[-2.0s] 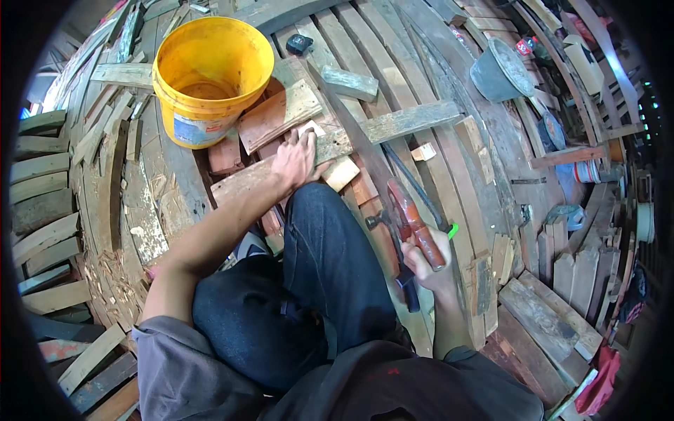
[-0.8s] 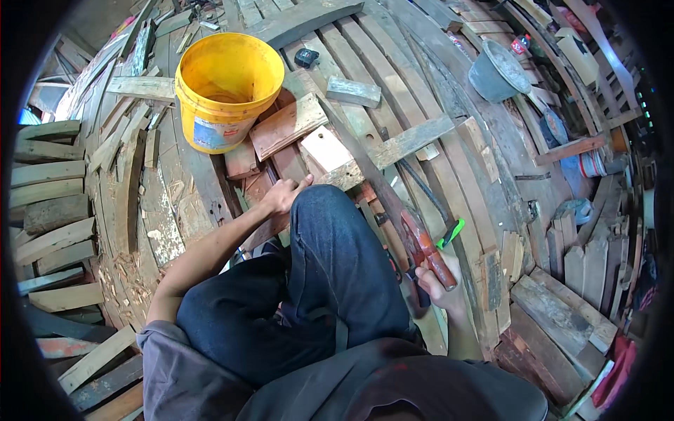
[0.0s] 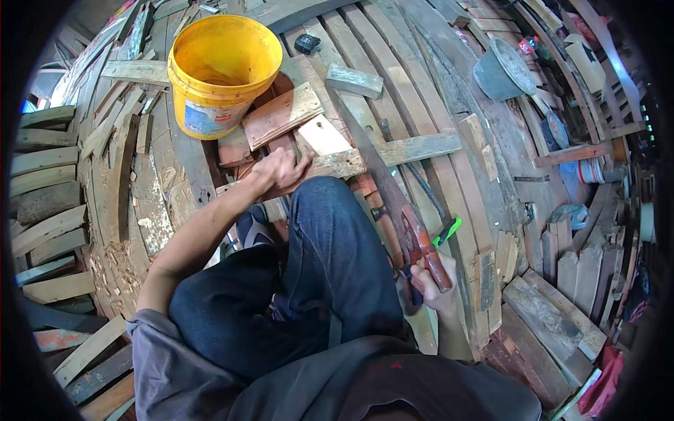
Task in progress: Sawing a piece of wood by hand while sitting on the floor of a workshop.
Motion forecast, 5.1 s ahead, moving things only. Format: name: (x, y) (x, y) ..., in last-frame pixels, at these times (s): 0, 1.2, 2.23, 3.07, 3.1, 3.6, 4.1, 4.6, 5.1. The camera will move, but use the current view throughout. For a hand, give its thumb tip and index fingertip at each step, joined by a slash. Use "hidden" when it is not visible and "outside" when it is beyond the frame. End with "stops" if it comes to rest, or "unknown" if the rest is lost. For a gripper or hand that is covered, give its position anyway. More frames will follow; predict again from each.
hand saw with red-brown handle: (393, 198) (401, 226) (420, 189) (394, 179) (395, 179) (390, 176) (372, 180) (367, 164) (368, 178)
long weathered wooden plank: (342, 163) (370, 193) (339, 133) (338, 134) (340, 134) (331, 131) (326, 135) stops
left hand: (294, 172)/(307, 154) (289, 204)/(283, 200) (302, 132)/(274, 123) (331, 146)/(313, 119) (331, 148)/(312, 122) (319, 135)/(299, 128) (318, 160)/(295, 128) (313, 156)/(300, 122) (299, 144)/(299, 126)
right hand: (415, 269)/(423, 274) (427, 302)/(432, 304) (447, 279)/(451, 285) (417, 265)/(422, 268) (416, 265)/(421, 268) (417, 268)/(421, 270) (402, 260)/(409, 263) (391, 244)/(397, 246) (390, 256)/(396, 260)

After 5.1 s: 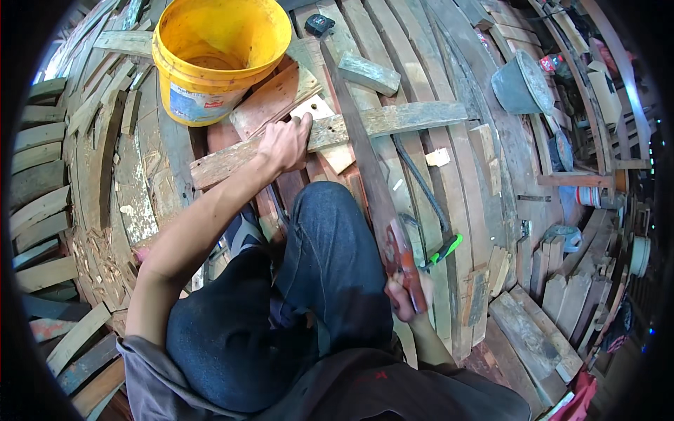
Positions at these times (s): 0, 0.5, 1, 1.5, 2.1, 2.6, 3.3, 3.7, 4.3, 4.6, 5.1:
hand saw with red-brown handle: (376, 189) (377, 178) (373, 174) (369, 157) (374, 152) (373, 153) (388, 197) (393, 179) (391, 189) (392, 186) (386, 184)
left hand: (300, 139)/(302, 119) (302, 130)/(303, 122) (302, 135)/(303, 123) (304, 132)/(304, 123) (306, 133)/(307, 125) (304, 133)/(304, 123) (301, 137)/(300, 126) (303, 133)/(303, 118) (343, 150)/(323, 117) (341, 126)/(325, 119) (335, 118)/(323, 119)
right hand: (391, 278)/(397, 282) (392, 265)/(397, 272) (388, 255)/(396, 263) (384, 237)/(390, 248) (384, 221)/(391, 231) (387, 232)/(393, 240) (408, 289)/(416, 297) (416, 262)/(421, 277) (409, 282)/(420, 294) (406, 281)/(420, 293) (402, 281)/(415, 292)

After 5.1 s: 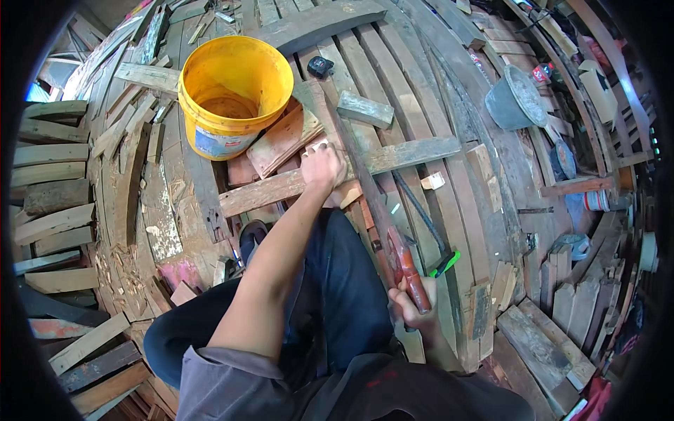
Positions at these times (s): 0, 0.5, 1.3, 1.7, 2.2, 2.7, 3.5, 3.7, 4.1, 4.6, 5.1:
hand saw with red-brown handle: (377, 208) (386, 224) (376, 212) (377, 207) (370, 204) (381, 217) (452, 212) (454, 211) (447, 213) (424, 207) (388, 218)
long weathered wooden plank: (342, 168) (339, 172) (340, 173) (344, 170) (338, 169) (341, 170) (327, 171) (327, 171) (327, 171) (344, 167) (339, 170)
short grey wood block: (364, 109) (364, 109) (364, 109) (364, 109) (364, 109) (364, 109) (365, 111) (369, 112) (349, 68) (353, 72) (353, 72)
left hand: (337, 153)/(327, 154) (339, 154)/(329, 157) (340, 154)/(332, 156) (343, 152)/(334, 153) (340, 151)/(331, 153) (338, 150)/(330, 152) (363, 125)/(351, 101) (362, 113)/(370, 96) (354, 86)/(351, 69) (339, 180)/(333, 144) (341, 186)/(328, 152)
right hand: (393, 291)/(405, 301) (401, 303)/(411, 313) (382, 295)/(393, 307) (378, 286)/(387, 297) (376, 285)/(385, 293) (396, 299)/(405, 308) (454, 296)/(458, 301) (457, 300)/(461, 302) (456, 300)/(459, 307) (431, 296)/(436, 301) (397, 304)/(407, 311)

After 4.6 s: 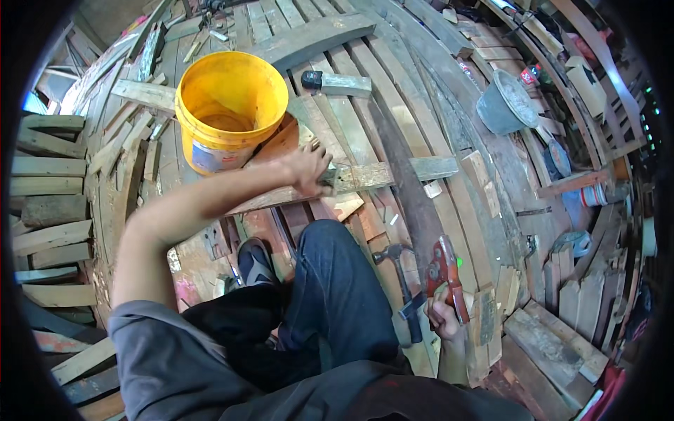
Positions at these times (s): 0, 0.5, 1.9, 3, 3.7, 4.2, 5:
hand saw with red-brown handle: (421, 216) (386, 229) (389, 243) (383, 226) (388, 227) (397, 242) (420, 255)
long weathered wooden plank: (339, 180) (334, 184) (340, 183) (342, 184) (343, 183) (340, 183) (351, 188)
left hand: (335, 194)/(327, 158) (337, 200)/(322, 167) (341, 198)/(326, 170) (340, 198)/(326, 171) (344, 199)/(326, 172) (342, 200)/(323, 172) (337, 210)/(302, 179)
right hand: (435, 304)/(440, 309) (401, 315)/(411, 321) (400, 319)/(410, 329) (405, 297)/(406, 305) (406, 293)/(405, 299) (419, 327)/(426, 336) (444, 329)/(452, 335)

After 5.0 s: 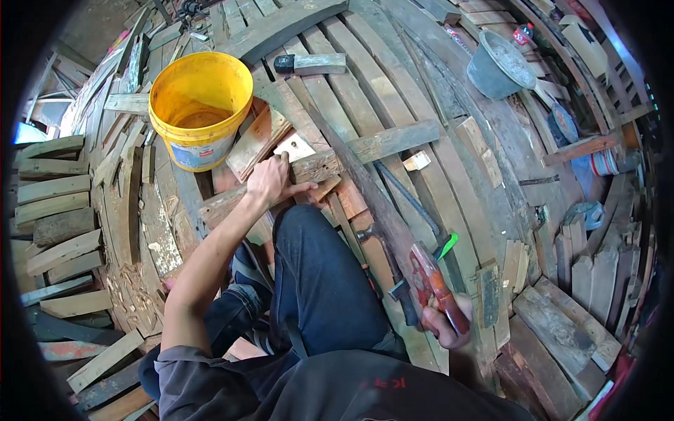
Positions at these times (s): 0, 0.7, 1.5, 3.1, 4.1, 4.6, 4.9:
hand saw with red-brown handle: (394, 229) (395, 243) (366, 217) (356, 204) (342, 196) (366, 214) (360, 208)
long weathered wooden plank: (320, 166) (325, 171) (318, 159) (324, 164) (330, 167) (333, 171) (330, 165)
left hand: (313, 190)/(278, 164) (309, 199)/(286, 171) (302, 153)/(288, 153) (309, 151)/(302, 150) (317, 152)/(303, 160) stops
right hand: (424, 310)/(435, 317) (426, 328)/(435, 328) (394, 300)/(406, 310) (375, 277)/(386, 287) (343, 273)/(359, 283) (382, 302)/(396, 313) (377, 288)/(388, 298)

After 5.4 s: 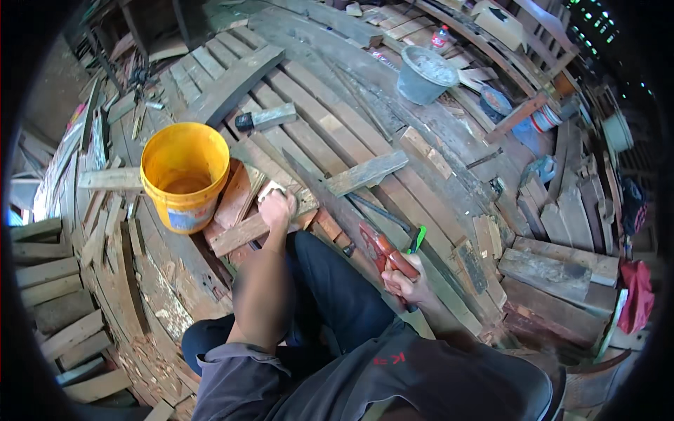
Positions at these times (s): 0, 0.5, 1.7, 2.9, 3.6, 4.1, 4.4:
hand saw with red-brown handle: (348, 221) (358, 191) (436, 246) (428, 241) (423, 251) stops
left hand: (286, 192)/(276, 204) (280, 193)/(273, 202) (283, 190)/(268, 199) (278, 189)/(265, 196) (272, 188)/(257, 194) (269, 188)/(255, 193) (264, 190)/(253, 195)
right hand: (382, 276)/(392, 278) (392, 258)/(394, 256) (424, 295)/(430, 294) (420, 291)/(445, 283) (430, 314)/(449, 310) stops

